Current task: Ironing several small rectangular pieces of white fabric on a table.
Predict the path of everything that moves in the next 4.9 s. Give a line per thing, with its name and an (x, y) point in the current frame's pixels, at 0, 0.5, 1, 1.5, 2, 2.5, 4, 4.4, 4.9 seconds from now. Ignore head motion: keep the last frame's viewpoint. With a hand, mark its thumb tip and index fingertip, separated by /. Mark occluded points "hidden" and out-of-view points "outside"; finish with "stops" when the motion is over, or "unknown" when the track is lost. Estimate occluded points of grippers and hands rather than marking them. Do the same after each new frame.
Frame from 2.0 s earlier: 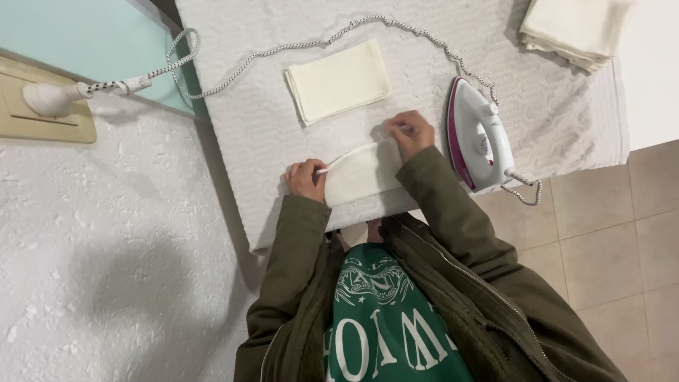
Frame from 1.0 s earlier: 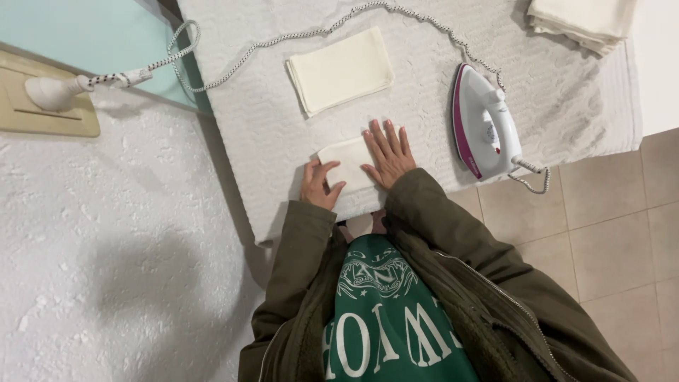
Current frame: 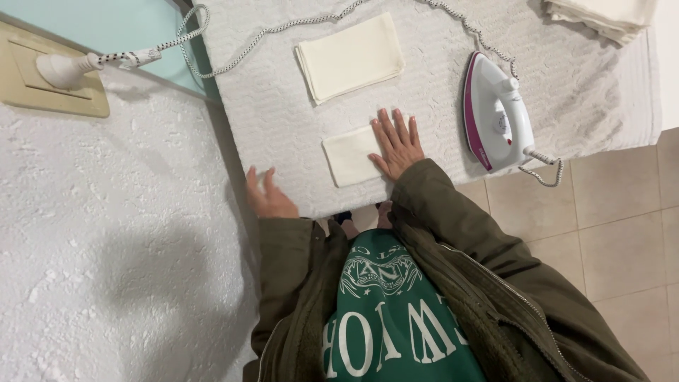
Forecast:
white and magenta iron: (495, 112) (495, 112) (488, 110) (399, 141) (383, 140) (365, 139) (337, 158) (340, 161) (342, 163)
left hand: (272, 182)/(267, 167) (359, 159)/(352, 133) (317, 162)/(304, 138) (316, 165)/(305, 138) (314, 165)/(303, 139) (316, 166)/(300, 142) (307, 172)/(295, 146) stops
right hand: (370, 156)/(376, 120) (370, 156)/(372, 124) (499, 96)/(521, 79) (400, 142)/(420, 143) (382, 139)/(403, 140) (366, 142)/(385, 144) (337, 157)/(357, 150) (339, 158)/(359, 149) (341, 162)/(362, 154)

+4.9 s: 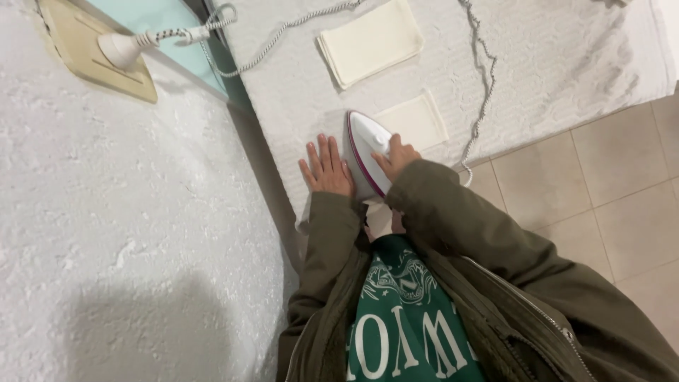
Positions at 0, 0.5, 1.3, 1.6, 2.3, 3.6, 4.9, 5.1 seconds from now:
white and magenta iron: (372, 153) (369, 146) (377, 158) (376, 155) (379, 143) (394, 125) (406, 126) (407, 124)
left hand: (343, 162)/(330, 138) (342, 162)/(327, 138) (342, 164)/(328, 139) (341, 164)/(327, 139) (342, 164)/(330, 139) (366, 149)/(356, 123) (381, 135)/(375, 109) (381, 134)/(374, 107)
right hand: (373, 151)/(392, 143) (373, 150)/(391, 143) (376, 154)/(394, 146) (377, 154)/(396, 147) (376, 137)/(397, 130) (394, 125)/(415, 122) (404, 119)/(424, 119) (408, 119)/(427, 119)

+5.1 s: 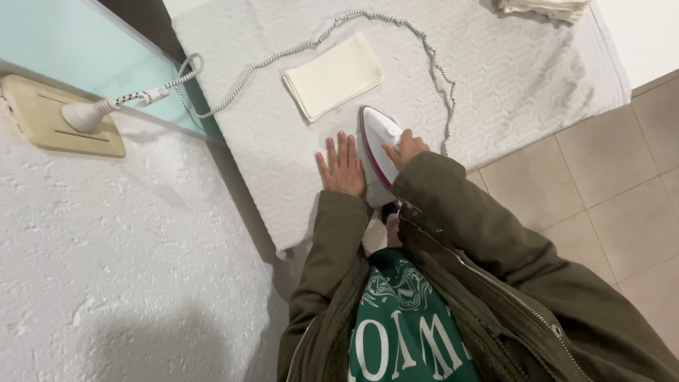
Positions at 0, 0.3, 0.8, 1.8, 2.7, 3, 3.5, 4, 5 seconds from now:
white and magenta iron: (384, 147) (388, 146) (395, 139) (416, 138) (344, 162) (341, 167) (337, 163) (345, 176) (341, 170)
left hand: (358, 161)/(349, 135) (358, 160)/(351, 135) (359, 160)/(351, 134) (357, 159)/(348, 135) (306, 195)/(288, 176) stops
right hand: (384, 143)/(403, 141) (387, 139)/(405, 139) (394, 133)/(414, 131) (415, 126)/(434, 128) (344, 163)/(363, 157) (341, 165)/(358, 158) (336, 164)/(354, 161) (342, 169)/(360, 163) (341, 170)/(361, 163)

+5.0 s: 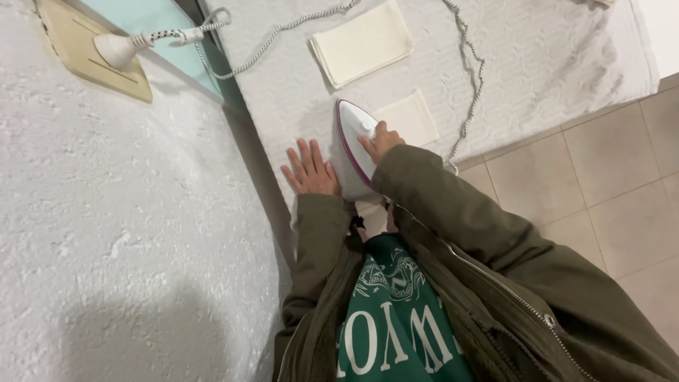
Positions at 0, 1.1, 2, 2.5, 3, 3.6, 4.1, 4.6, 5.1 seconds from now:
white and magenta iron: (361, 142) (368, 146) (368, 137) (369, 142) (369, 141) (371, 142) (370, 138) (368, 128) (374, 132)
right hand: (362, 142)/(381, 136) (364, 139)/(383, 135) (365, 135)/(385, 131) (368, 136)/(386, 133) (367, 137)/(386, 133) (369, 136)/(387, 134) (369, 135)/(387, 132) (367, 128)/(388, 125) (371, 125)/(392, 124)

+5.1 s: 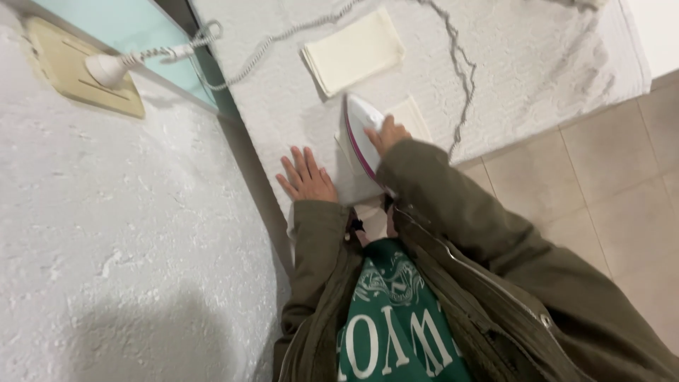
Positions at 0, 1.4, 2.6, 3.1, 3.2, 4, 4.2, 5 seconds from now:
white and magenta iron: (368, 136) (381, 126) (391, 124) (393, 122) (395, 124) (408, 122) (408, 118) (418, 119)
left hand: (322, 169)/(304, 148) (349, 151)/(339, 127) stops
right hand: (365, 129)/(386, 127) (378, 118)/(399, 115) (388, 115)/(408, 114) (392, 115)/(412, 116) (394, 114)/(411, 115) (404, 109)/(422, 111) (407, 110)/(426, 112) (418, 107)/(435, 109)

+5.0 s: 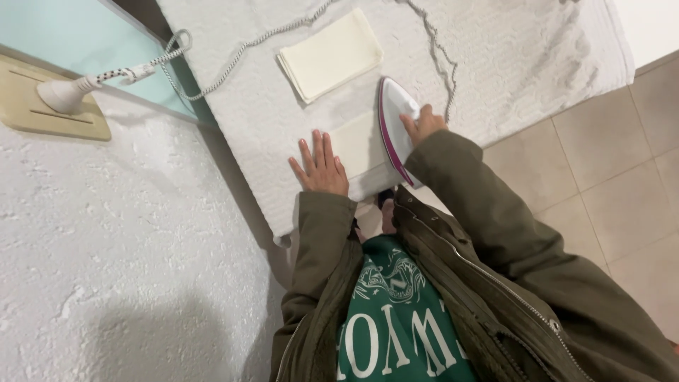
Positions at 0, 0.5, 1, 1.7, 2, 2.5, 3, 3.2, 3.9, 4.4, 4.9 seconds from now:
white and magenta iron: (404, 127) (432, 113) (478, 81) (478, 81) (478, 81) (478, 81) (478, 81) (478, 81) (478, 81) (478, 81) (453, 81)
small white fabric rectangle: (359, 144) (359, 144) (378, 160) (350, 75) (320, 64) stops
small white fabric rectangle: hidden hidden outside outside outside outside (413, 73) (375, 147) (351, 143) (352, 139) (359, 128)
left hand: (335, 159)/(325, 134) (338, 158)/(319, 135) (340, 166)/(333, 162) (310, 80)/(299, 75) (283, 88)/(277, 83) (283, 82)/(271, 65) (417, 86)/(406, 51) (379, 121)/(375, 108) (321, 144)/(311, 137) (334, 156)/(320, 132) (332, 158)/(308, 128)
right hand: (403, 115)/(422, 116) (433, 101)/(451, 100) (380, 151)/(369, 124) (380, 53)/(383, 34) outside outside (420, 72)/(423, 51) (386, 151)/(379, 121) (377, 126)/(366, 103) (355, 142)/(355, 105) (450, 67)/(466, 72)

